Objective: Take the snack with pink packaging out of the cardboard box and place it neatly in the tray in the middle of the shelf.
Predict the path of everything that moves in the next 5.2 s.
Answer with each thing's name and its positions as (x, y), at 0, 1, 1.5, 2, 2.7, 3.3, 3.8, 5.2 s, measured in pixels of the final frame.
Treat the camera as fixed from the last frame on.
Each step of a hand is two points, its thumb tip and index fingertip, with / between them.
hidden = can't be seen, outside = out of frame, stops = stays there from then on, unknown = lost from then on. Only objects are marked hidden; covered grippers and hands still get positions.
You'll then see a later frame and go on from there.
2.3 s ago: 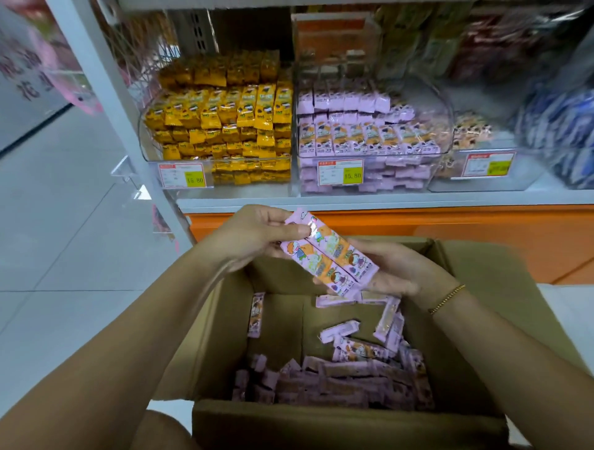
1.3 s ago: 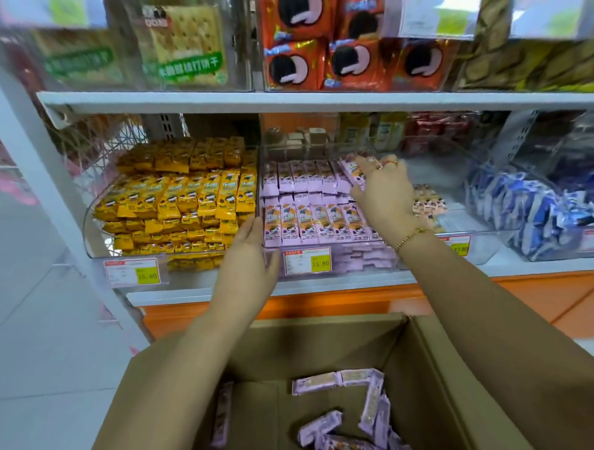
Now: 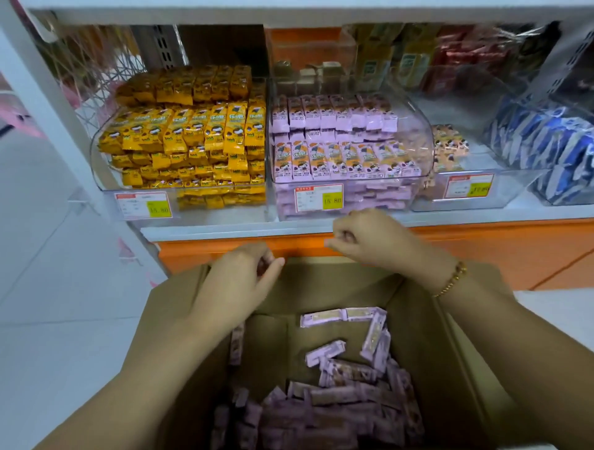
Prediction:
pair of pink snack packets: (324, 335) (322, 327) (318, 324) (310, 339) (306, 288) (317, 163) (293, 161) (291, 154)
left hand: (282, 258)/(272, 269) (206, 341)/(215, 323) (208, 340)/(217, 321) (220, 323)/(225, 304) (288, 268)/(296, 271) (275, 182)/(265, 171) (278, 191)/(268, 163) (196, 348)/(192, 318)
right hand: (324, 240)/(348, 245) (339, 340)/(337, 317) (338, 344)/(332, 318) (314, 353)/(320, 334) (316, 261)/(301, 272) (339, 142)/(338, 150) (282, 135)/(294, 139) (344, 369)/(326, 345)

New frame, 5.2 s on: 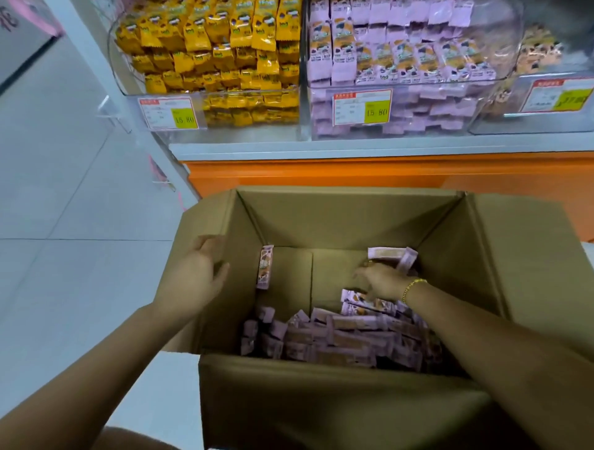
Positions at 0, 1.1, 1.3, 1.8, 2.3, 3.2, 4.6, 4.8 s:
pair of pink snack packets: (367, 302) (330, 254) (314, 262) (342, 199) (376, 115) (386, 116) (374, 53) (374, 53)
left hand: (227, 262)/(223, 236) (277, 253)/(279, 247) (306, 248)/(301, 249) (340, 232)/(336, 225) (360, 161)/(370, 128) (372, 100)/(374, 104) (333, 142)/(324, 155) (358, 241)/(341, 246)
right hand: (368, 300)/(352, 277) (337, 276)/(328, 240) (333, 268)/(299, 239) (361, 210)/(370, 162) (347, 140)/(390, 116) (427, 106)/(423, 56) (385, 98)/(398, 113) (373, 236)/(383, 235)

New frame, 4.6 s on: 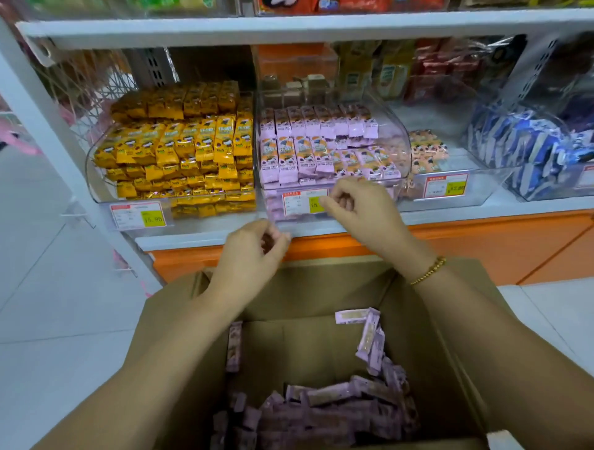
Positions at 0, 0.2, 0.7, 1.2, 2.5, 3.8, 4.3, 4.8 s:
pair of pink snack packets: hidden hidden hidden hidden (355, 397) (279, 316) (315, 281) (338, 194)
left hand: (285, 234)/(279, 245) (317, 317)/(303, 323) outside outside outside (280, 320)/(286, 322) (315, 297)/(318, 276) (335, 218)/(340, 207)
right hand: (322, 197)/(334, 208) (332, 307)/(341, 305) (355, 421)/(353, 399) (365, 435)/(371, 420) (341, 419)/(360, 422) (292, 350)/(283, 329) (320, 300)/(330, 268) (332, 233)/(360, 176)

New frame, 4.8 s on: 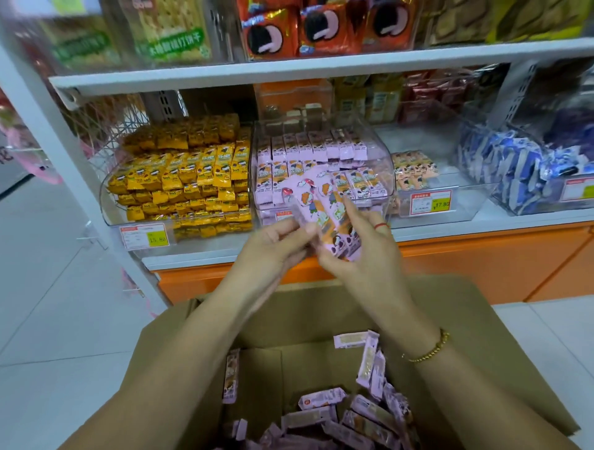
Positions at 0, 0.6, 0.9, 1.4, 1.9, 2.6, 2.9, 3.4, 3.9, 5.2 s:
pair of pink snack packets: (323, 210) (332, 175) (338, 181) stops
pair of pink snack packets: (373, 420) (373, 420) (373, 420) (373, 420) (349, 393) (287, 334) (301, 313) (312, 290) (324, 308) (373, 155)
left hand: (317, 231)/(323, 221) (276, 223)/(261, 192) (256, 265)/(258, 266) outside outside (275, 334)/(285, 331) (276, 326)/(288, 318) (291, 288)/(304, 282) (313, 358)/(313, 330) (273, 216)/(260, 193)
right hand: (316, 245)/(342, 193) (326, 178)/(327, 173) (332, 217)/(341, 224) (364, 410)/(371, 390) (355, 414)/(356, 387) (297, 322)/(301, 312) (337, 306)/(344, 279) (334, 307)/(338, 275) (354, 292)/(355, 265) (372, 168)/(383, 153)

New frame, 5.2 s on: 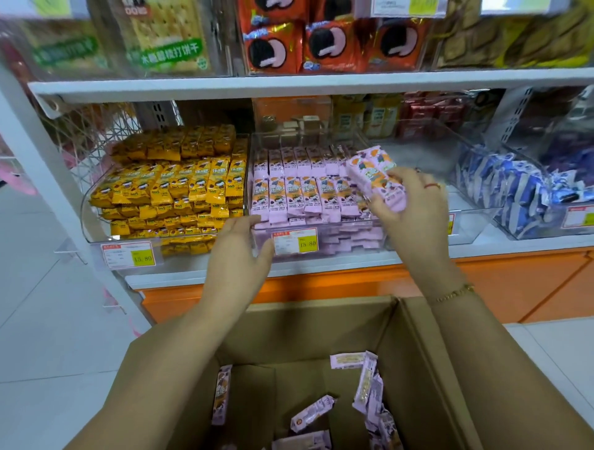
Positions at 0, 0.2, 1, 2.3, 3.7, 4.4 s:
pair of pink snack packets: (377, 178) (365, 175) (365, 185) (374, 197) stops
pair of pink snack packets: (307, 427) (307, 427) (307, 427) (295, 431) (281, 417) (280, 394)
left hand: (269, 238)/(256, 212) (263, 244)/(255, 212) (264, 249)/(252, 208) (164, 415)/(157, 375) (168, 407)/(165, 370) (178, 399)/(170, 368)
right hand: (376, 191)/(387, 175) (361, 179)/(368, 162) (362, 185)/(367, 183) (306, 448)/(306, 405) (285, 444)/(290, 406) (282, 418)/(298, 393)

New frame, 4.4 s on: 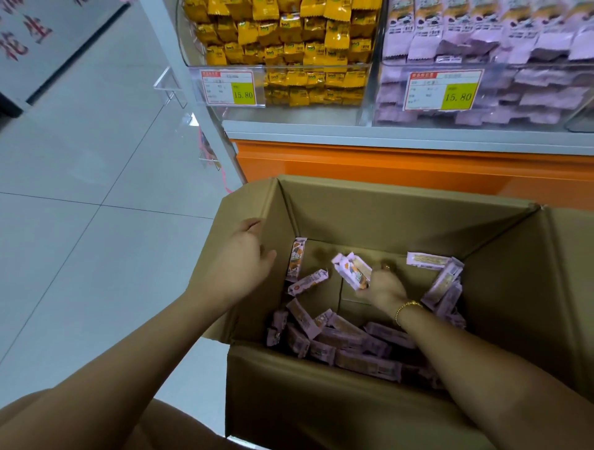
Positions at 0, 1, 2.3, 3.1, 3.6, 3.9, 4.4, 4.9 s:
pair of pink snack packets: (353, 271) (418, 190) outside outside outside outside outside outside
left hand: (273, 248)/(265, 221) (388, 189)/(403, 179) (367, 87)/(371, 38) (367, 90)/(372, 39) (370, 77)/(374, 22) (368, 76)/(374, 21) (368, 80)/(374, 23) (367, 83)/(375, 28)
right hand: (354, 290)/(372, 275) (422, 204)/(417, 166) outside outside outside outside outside outside

